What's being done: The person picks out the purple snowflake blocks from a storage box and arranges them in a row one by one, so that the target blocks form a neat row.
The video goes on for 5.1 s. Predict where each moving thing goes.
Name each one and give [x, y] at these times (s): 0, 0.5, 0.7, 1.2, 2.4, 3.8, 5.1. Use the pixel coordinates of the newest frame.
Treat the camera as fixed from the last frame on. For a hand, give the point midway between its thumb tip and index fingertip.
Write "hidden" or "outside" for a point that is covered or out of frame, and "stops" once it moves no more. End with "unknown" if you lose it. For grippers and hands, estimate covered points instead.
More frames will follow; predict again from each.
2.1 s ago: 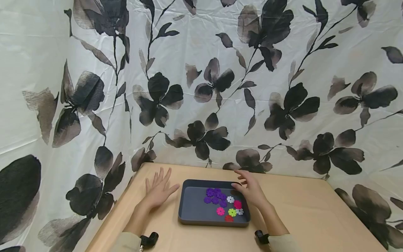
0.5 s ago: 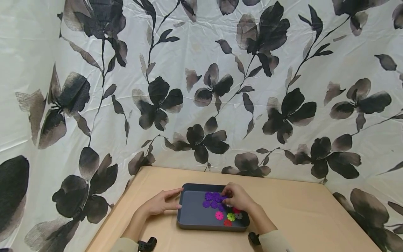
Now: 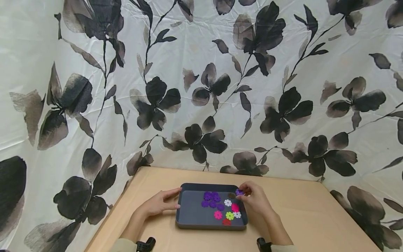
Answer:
purple snowflake block: [239, 193] [249, 193] [250, 194] [251, 198] hidden [250, 199] [250, 199]
purple snowflake block: [220, 207] [220, 207] [220, 207] [220, 207] [220, 207] [221, 204] [243, 188]
right hand: [238, 195] [247, 194] [249, 196] [250, 200] [226, 191] [219, 207] [241, 190]

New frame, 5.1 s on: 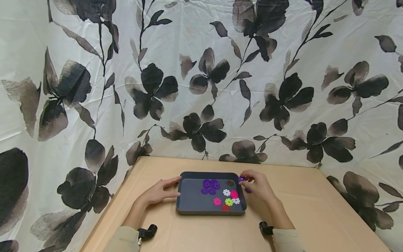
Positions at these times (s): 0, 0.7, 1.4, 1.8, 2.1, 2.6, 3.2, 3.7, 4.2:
purple snowflake block: [242, 179] [255, 179] [255, 189] stops
right hand: [239, 181] [254, 180] [254, 191] [254, 192] [255, 191] [248, 179] [222, 180] [215, 187] [214, 189]

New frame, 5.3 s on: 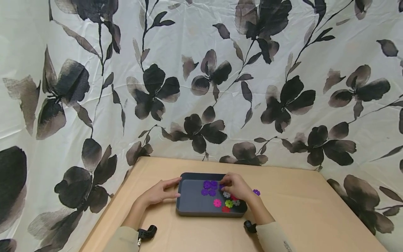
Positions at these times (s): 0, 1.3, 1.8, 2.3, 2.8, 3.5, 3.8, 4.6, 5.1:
purple snowflake block: [222, 185] [258, 181] [263, 188] [264, 191] [263, 194] hidden hidden [264, 193] [264, 193]
right hand: [220, 188] [257, 183] [263, 190] [264, 194] [263, 190] [249, 179] [237, 177] [211, 190] [209, 195]

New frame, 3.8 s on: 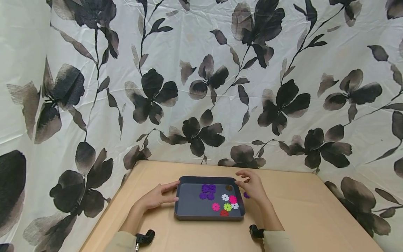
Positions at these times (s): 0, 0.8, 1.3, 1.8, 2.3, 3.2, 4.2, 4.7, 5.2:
purple snowflake block: [210, 197] [210, 197] [209, 196] [211, 196] [219, 192] [255, 181] [268, 187] [270, 192] [270, 194]
right hand: [235, 179] [209, 193] [207, 198] [208, 199] [218, 194] [254, 183] [268, 189] [269, 194] [269, 196]

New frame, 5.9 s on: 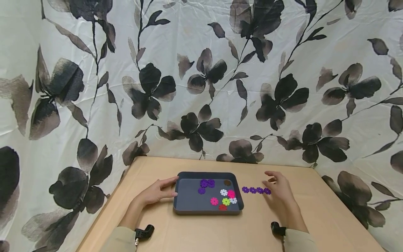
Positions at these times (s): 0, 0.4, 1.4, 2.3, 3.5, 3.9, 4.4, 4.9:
purple snowflake block: [211, 182] [211, 182] [211, 182] [212, 183] [217, 182] [232, 178] [253, 175] [263, 177]
right hand: [264, 178] [248, 171] [210, 178] [210, 185] [216, 182] [231, 180] [252, 176] [263, 178]

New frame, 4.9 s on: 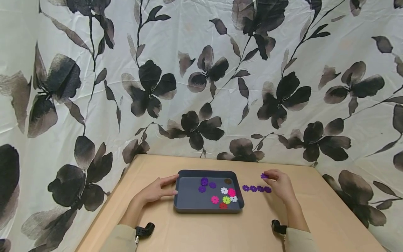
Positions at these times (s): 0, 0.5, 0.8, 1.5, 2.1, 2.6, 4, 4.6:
purple snowflake block: [264, 176] [273, 182] [276, 186] [276, 189] stops
right hand: [264, 177] [273, 183] [275, 187] [276, 191] [272, 179] [247, 173] [209, 187] [209, 190]

